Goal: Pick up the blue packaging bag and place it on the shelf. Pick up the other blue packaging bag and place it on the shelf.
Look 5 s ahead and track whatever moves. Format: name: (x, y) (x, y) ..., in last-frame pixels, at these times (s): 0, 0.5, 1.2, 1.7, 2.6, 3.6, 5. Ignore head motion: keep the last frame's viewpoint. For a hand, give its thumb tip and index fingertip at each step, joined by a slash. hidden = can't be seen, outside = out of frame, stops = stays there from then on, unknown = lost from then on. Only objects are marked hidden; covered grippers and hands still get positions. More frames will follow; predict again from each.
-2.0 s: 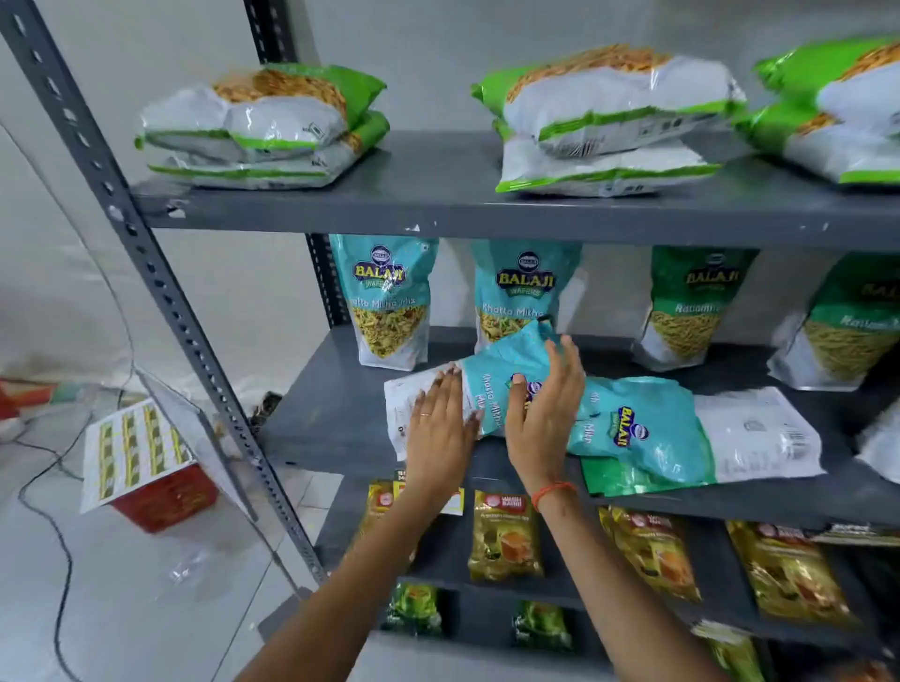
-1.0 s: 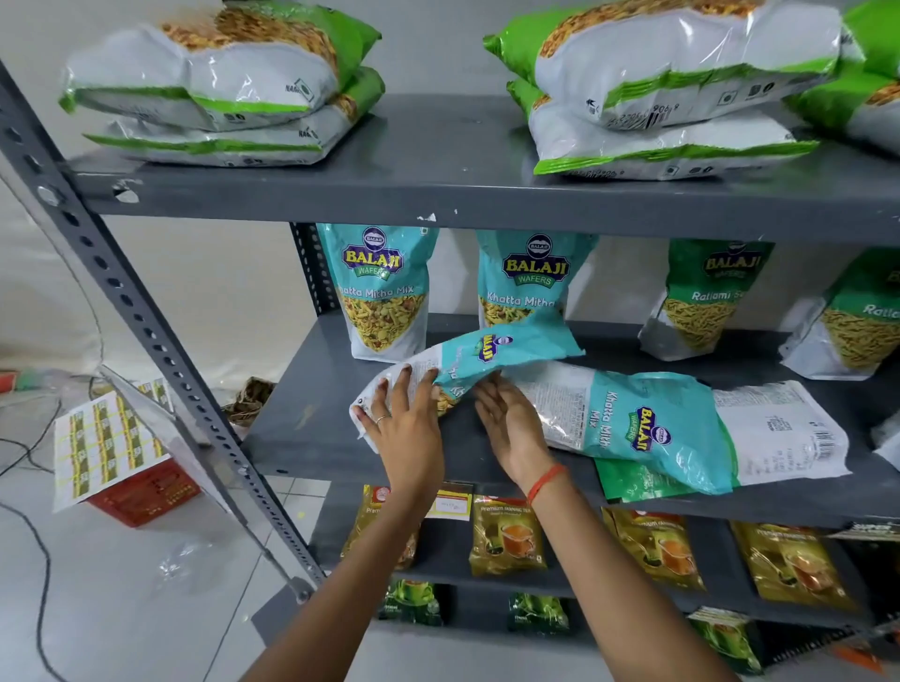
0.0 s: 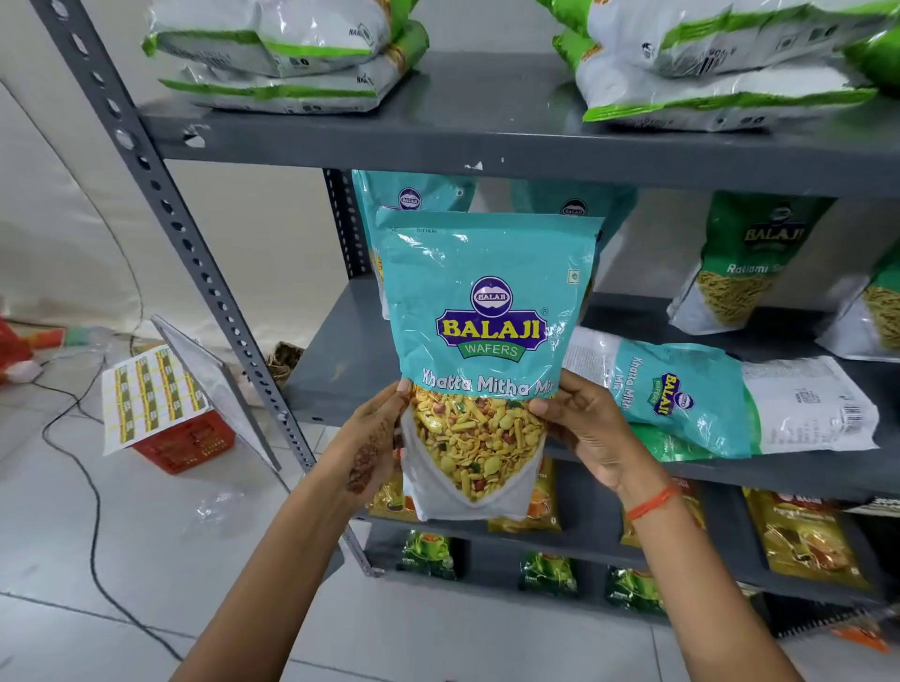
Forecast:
blue Balaji snack pouch: (481, 359) (450, 334) (372, 296) (365, 289) (368, 297) stops
blue Balaji snack pouch: (654, 391) (654, 391) (654, 391) (654, 391) (611, 380) (601, 350) (540, 318)
left hand: (410, 387)/(437, 386) (393, 347)/(414, 349) (328, 307)/(342, 307) (357, 321)/(323, 321) (594, 397)/(605, 354) (567, 341)/(585, 361) (590, 348)/(524, 318)
right hand: (539, 418)/(523, 377) (483, 365)/(480, 336) (396, 327)/(398, 299) (443, 324)/(465, 300) (748, 360)/(739, 361) (664, 416)/(645, 374) (622, 350)/(627, 328)

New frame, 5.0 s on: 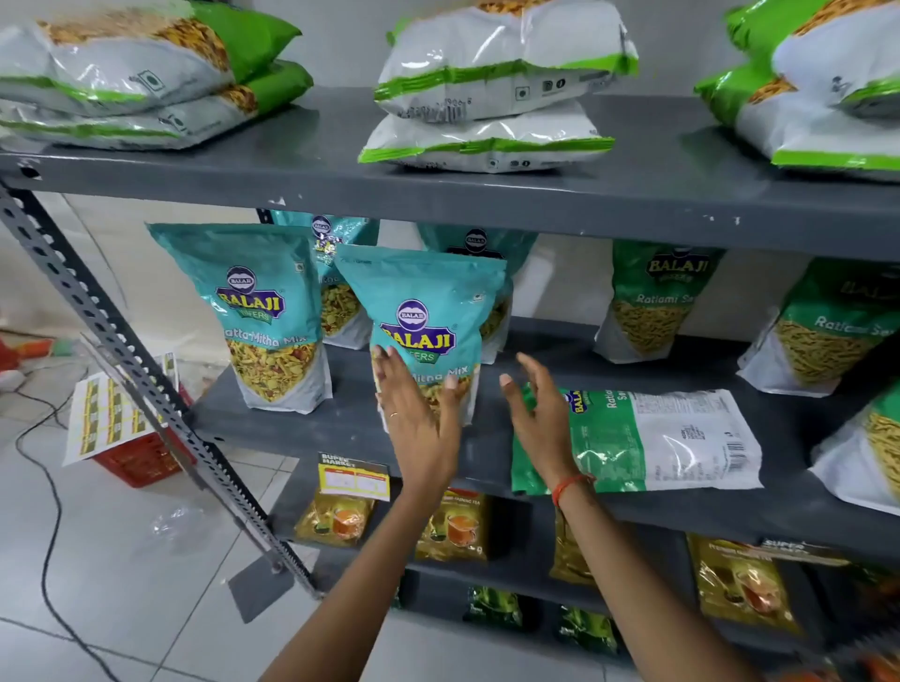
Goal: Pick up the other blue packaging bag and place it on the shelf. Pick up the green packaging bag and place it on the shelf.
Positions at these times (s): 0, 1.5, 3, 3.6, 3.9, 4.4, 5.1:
green Balaji snack pouch: (640, 442) (698, 392) (666, 374) (666, 374) (665, 375) (682, 374) (682, 374)
green Balaji snack pouch: (866, 453) (866, 453) (866, 453) (866, 453) (866, 453) (866, 453) outside
left hand: (447, 378)/(390, 347) (666, 451)/(651, 428) (637, 431)/(620, 401) (640, 457)/(599, 405) (642, 460)/(597, 416) (878, 493)/(792, 409) outside/(855, 455)
right hand: (502, 381)/(516, 358) (728, 429)/(737, 428) (707, 421)/(688, 410) (701, 445)/(702, 413) (690, 455)/(710, 414) (897, 462)/outside outside

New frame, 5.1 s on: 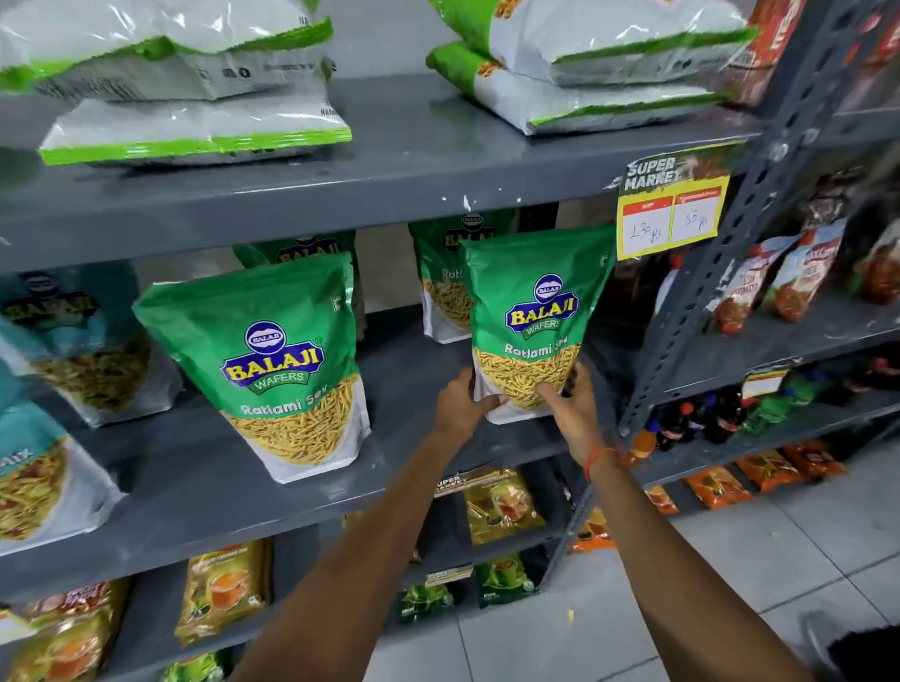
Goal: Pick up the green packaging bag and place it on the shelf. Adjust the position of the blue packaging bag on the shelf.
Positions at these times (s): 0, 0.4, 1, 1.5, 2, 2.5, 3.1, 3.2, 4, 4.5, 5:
blue Balaji snack pouch: (35, 471) (35, 471) (35, 471) (35, 471) (35, 471) (13, 426) (12, 431) (6, 433) (14, 438) (7, 441) (4, 442)
green Balaji snack pouch: (277, 368) (277, 368) (298, 367) (327, 361) (345, 358) stops
green Balaji snack pouch: (536, 323) (335, 433) stops
left hand: (504, 396)/(482, 380) (456, 386)/(427, 339) (281, 453)/(258, 430) (305, 446)/(288, 426) (94, 444)/(4, 406) outside outside outside outside outside outside
right hand: (533, 388)/(556, 359) (494, 367)/(542, 337) (324, 400)/(338, 382) (346, 397)/(366, 376) (120, 414)/(161, 346) (16, 506)/(63, 459) (73, 434)/(58, 435) (74, 431)/(54, 433) (92, 429)/(99, 424) (86, 428)/(82, 426) (88, 427)/(80, 428)

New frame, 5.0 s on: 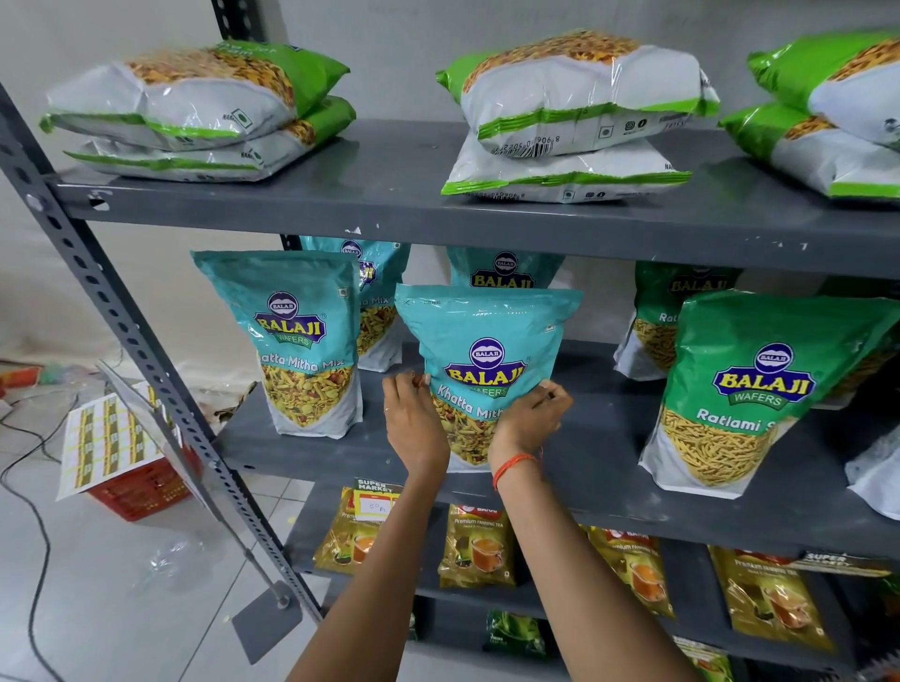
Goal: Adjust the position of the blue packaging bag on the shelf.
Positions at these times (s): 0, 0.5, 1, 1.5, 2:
blue Balaji snack pouch: (295, 345) (295, 345) (301, 342) (321, 344) (319, 351)
left hand: (416, 384)/(413, 384) (414, 375)/(409, 378) (280, 371)/(251, 358) (250, 351)/(256, 348) (252, 359)/(262, 359)
right hand: (548, 386)/(541, 385) (554, 381)/(571, 372) (331, 349)/(354, 321) (356, 359)/(356, 356) (342, 375)/(346, 372)

